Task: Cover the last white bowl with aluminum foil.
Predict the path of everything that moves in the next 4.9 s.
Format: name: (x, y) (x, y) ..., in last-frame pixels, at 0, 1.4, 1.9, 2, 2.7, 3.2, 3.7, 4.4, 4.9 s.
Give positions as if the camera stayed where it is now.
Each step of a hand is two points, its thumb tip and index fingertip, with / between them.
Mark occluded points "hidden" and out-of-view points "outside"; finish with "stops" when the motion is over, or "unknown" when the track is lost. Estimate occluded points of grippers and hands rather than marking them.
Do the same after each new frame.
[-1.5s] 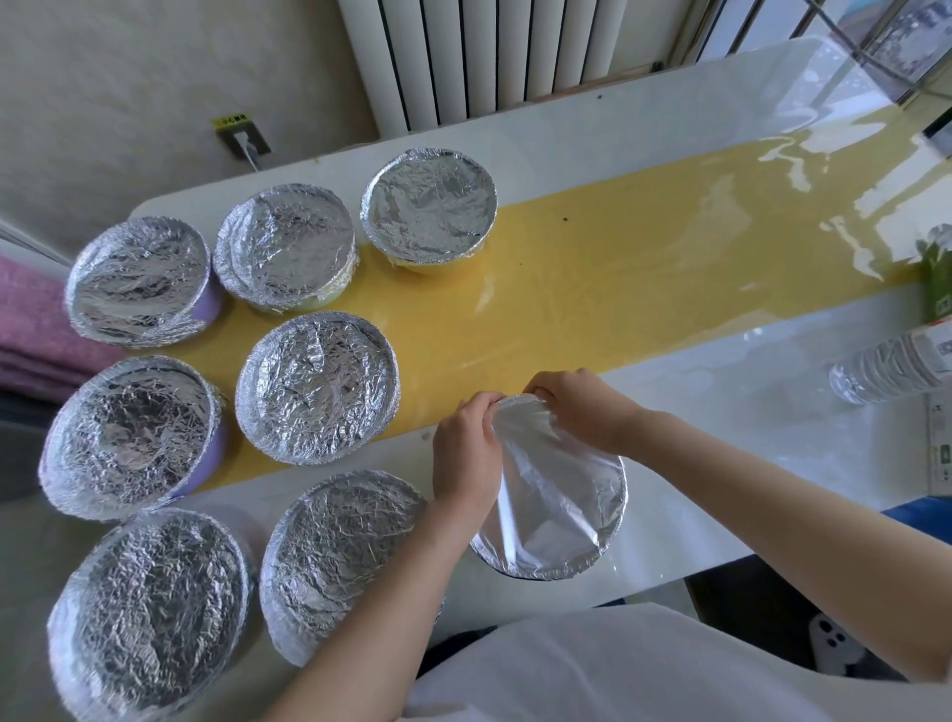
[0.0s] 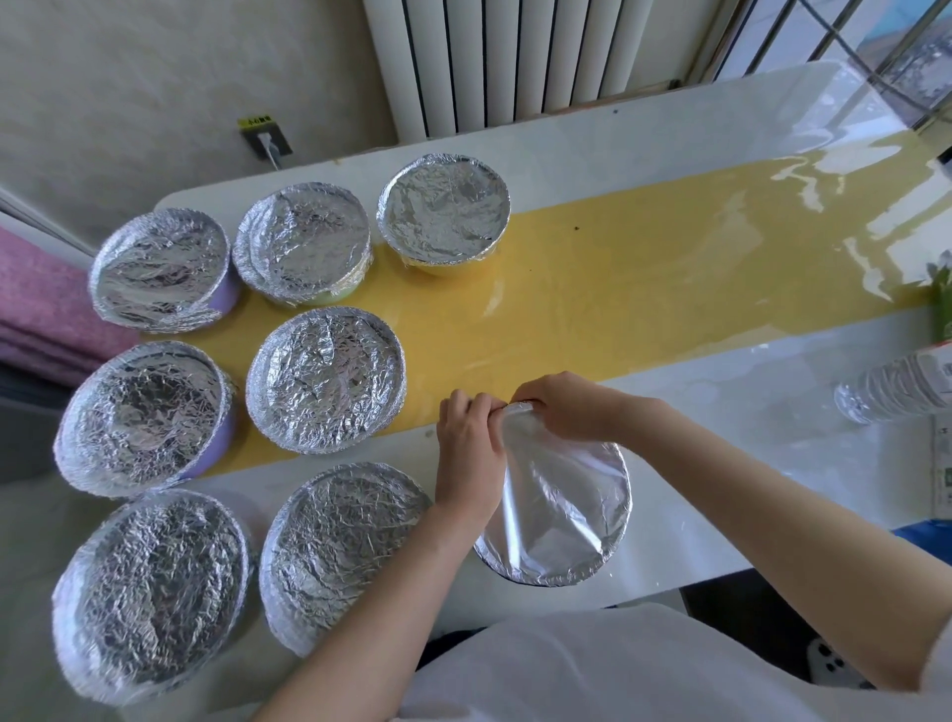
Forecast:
foil-covered white bowl: (549, 494) (548, 492) (552, 497) (555, 502) (555, 500) (557, 502) (556, 503) (557, 505) (560, 512)
left hand: (492, 407)/(499, 412) (477, 422)/(498, 399) (479, 431)/(497, 397) (479, 441)/(497, 405) (504, 412)/(512, 406) (505, 413)/(512, 409) (494, 421)/(500, 418) (497, 415)/(503, 425) (496, 424)/(503, 429)
right hand: (544, 403)/(510, 410) (560, 402)/(522, 396) (556, 411)/(508, 401) (551, 412)/(503, 402) (562, 404)/(543, 402) (549, 396)/(529, 398) (541, 394)/(525, 391) (554, 399)/(539, 405) (540, 407)/(529, 415)

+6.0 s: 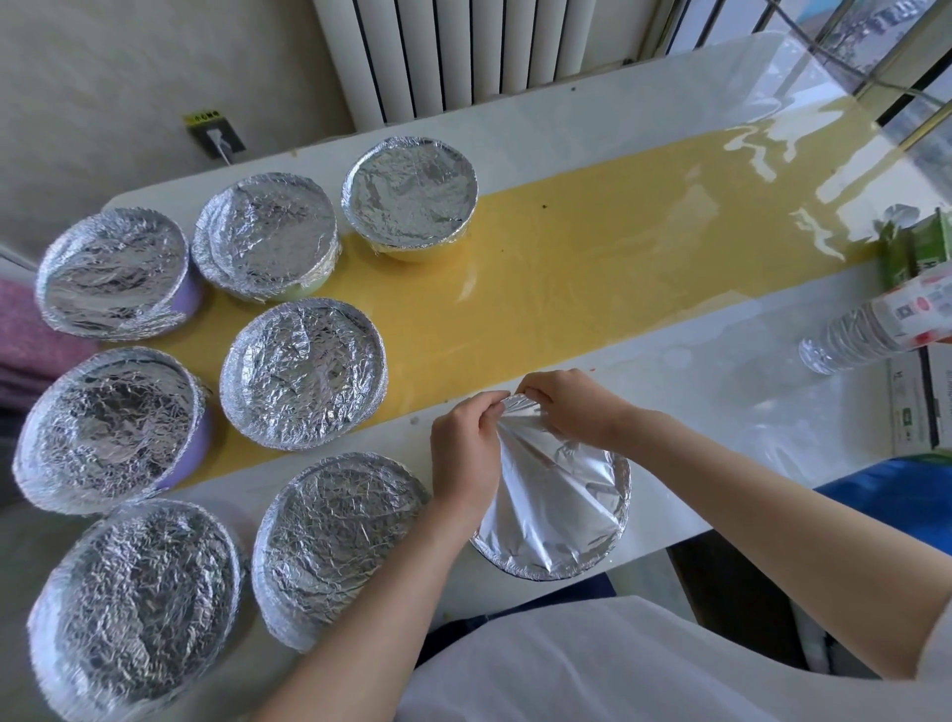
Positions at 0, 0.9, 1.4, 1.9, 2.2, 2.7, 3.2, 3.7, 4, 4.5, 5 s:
foil-covered white bowl: (547, 488) (551, 492) (548, 493) (529, 456) (530, 455) (534, 453) (519, 443) (532, 440) (536, 455) stops
left hand: (492, 402)/(501, 388) (489, 411)/(497, 410) (480, 412)/(490, 410) (508, 396)/(515, 380) (504, 396)/(515, 377) (505, 396)/(517, 379) (466, 391)/(472, 379) (457, 374)/(468, 364) (457, 392)/(464, 377) (458, 394)/(466, 378) (477, 389)/(487, 364)
right hand: (547, 390)/(526, 397) (543, 397)/(514, 397) (530, 385)/(516, 393) (540, 384)/(522, 370) (551, 383)/(520, 365) (533, 370)/(518, 362) (547, 361)/(525, 356) (524, 343)/(518, 349) (522, 359)/(511, 361) (530, 359)/(518, 364) (560, 366)/(536, 364)

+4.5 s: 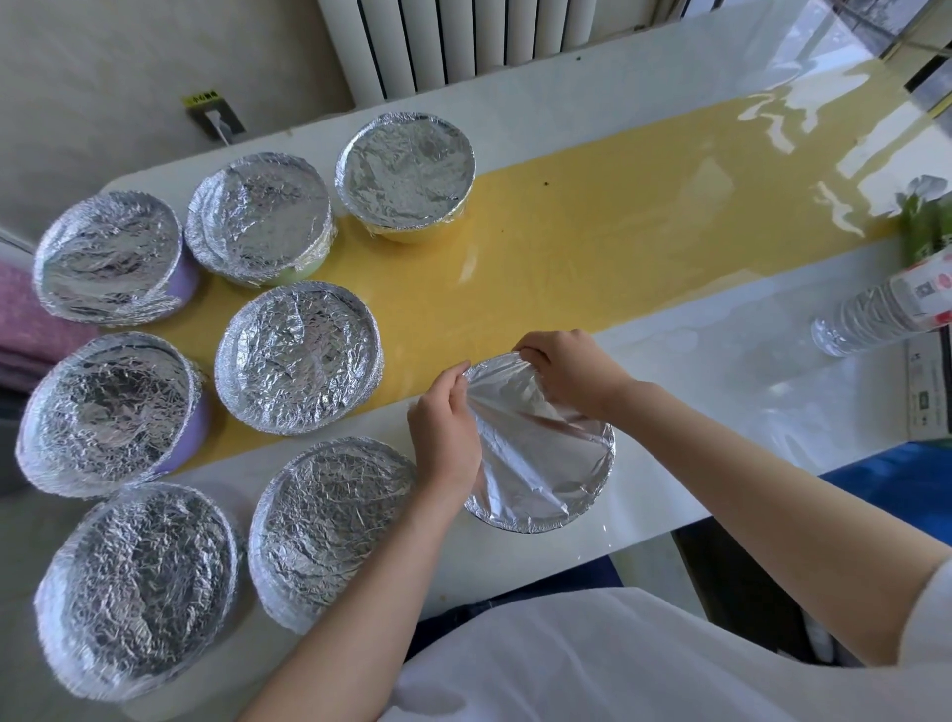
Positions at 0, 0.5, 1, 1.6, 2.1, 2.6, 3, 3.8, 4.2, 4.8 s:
foil-covered white bowl: (535, 442) (540, 440) (541, 445) (542, 450) (544, 451) (545, 452) (543, 448) (555, 452) (557, 452) (559, 444)
left hand: (454, 378)/(463, 362) (473, 373)/(483, 348) (477, 363)/(493, 357) (462, 382)/(469, 379) (467, 384)/(480, 373) (463, 387)/(478, 370) (462, 388)/(475, 377) (493, 370)/(506, 371) (491, 380)/(497, 341) (501, 375)/(501, 349)
right hand: (528, 343)/(516, 348) (559, 350)/(534, 347) (564, 364)/(522, 345) (537, 350)/(522, 353) (538, 357)/(513, 349) (524, 356)/(498, 359) (526, 348)/(507, 345) (535, 366)/(523, 369) (539, 355)/(530, 362) (587, 351)/(561, 348)

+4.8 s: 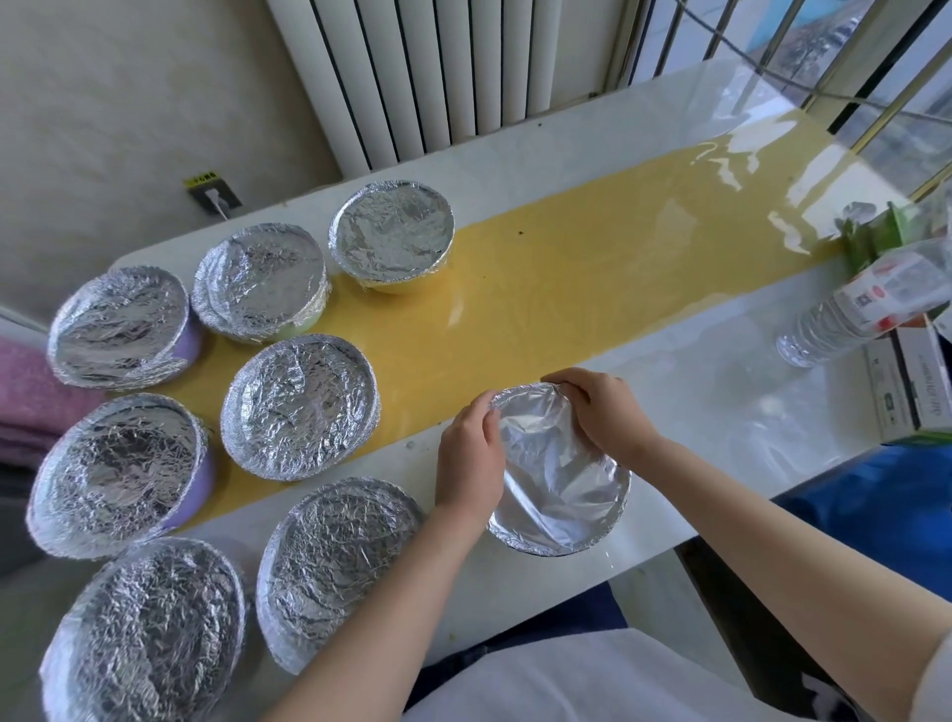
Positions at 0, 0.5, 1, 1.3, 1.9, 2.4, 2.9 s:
foil-covered white bowl: (552, 469) (553, 469) (552, 468) (552, 468) (555, 470) (545, 452) (494, 394)
left hand: (491, 406)/(490, 383) (484, 400)/(491, 392) (482, 399)/(494, 400) (484, 399)/(491, 430) (485, 401)/(494, 433) (460, 410)/(479, 427) (416, 364)/(425, 378)
right hand: (570, 379)/(546, 378) (546, 374)/(530, 383) (575, 378)/(551, 389) (592, 382)/(568, 385) (595, 388)/(576, 389) (609, 402)/(586, 416) (549, 340)/(539, 344)

